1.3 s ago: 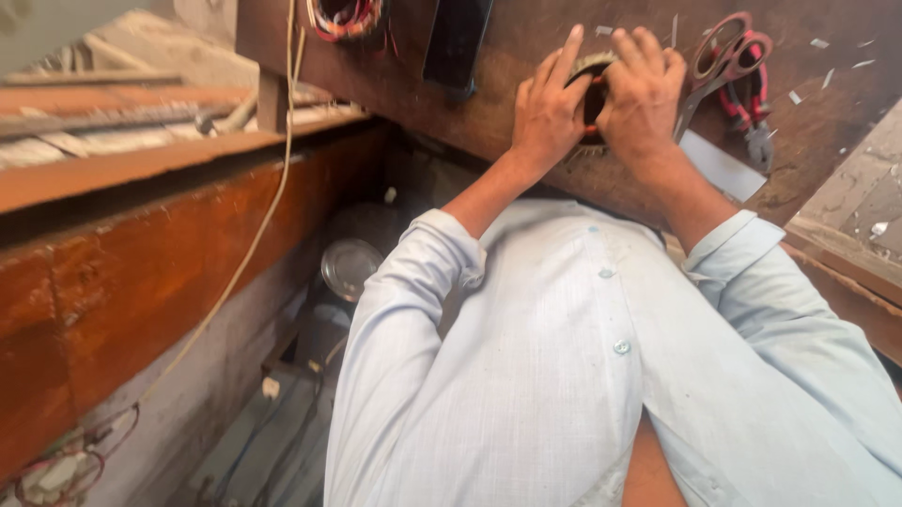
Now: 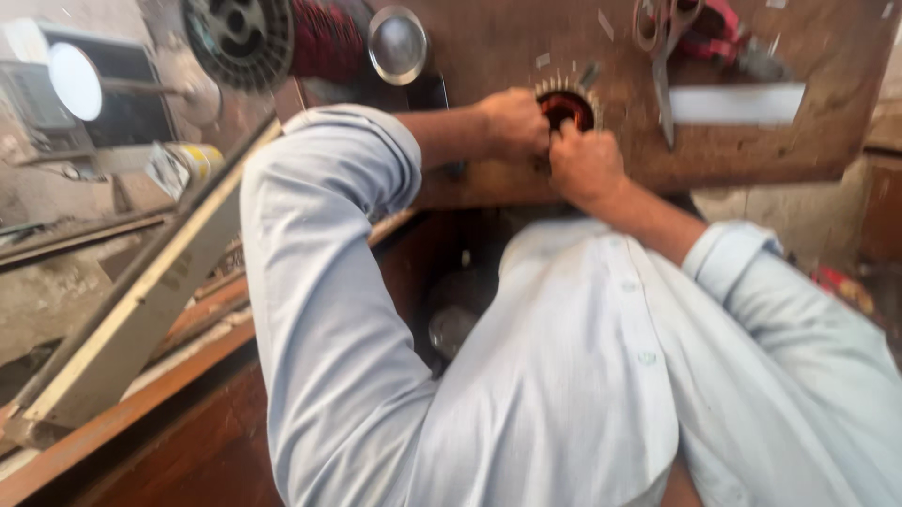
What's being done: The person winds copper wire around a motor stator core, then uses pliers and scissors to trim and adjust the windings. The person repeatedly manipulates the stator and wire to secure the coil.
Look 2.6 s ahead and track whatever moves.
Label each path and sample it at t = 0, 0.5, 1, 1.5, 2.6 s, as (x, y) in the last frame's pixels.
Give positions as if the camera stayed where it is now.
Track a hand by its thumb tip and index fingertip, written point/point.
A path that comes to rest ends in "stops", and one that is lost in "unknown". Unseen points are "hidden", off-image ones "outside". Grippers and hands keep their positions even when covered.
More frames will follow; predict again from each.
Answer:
motor stator with copper windings: (567, 113) (558, 105) (561, 113) (566, 112) (537, 136)
left hand: (523, 150)/(515, 144) (548, 102)/(560, 74) (553, 98)/(571, 68) (561, 92)/(577, 62) (551, 161)/(563, 144)
right hand: (557, 155)/(559, 150) (567, 114)/(570, 82) (574, 94)/(578, 78) (574, 79)/(573, 63) (612, 131)/(606, 111)

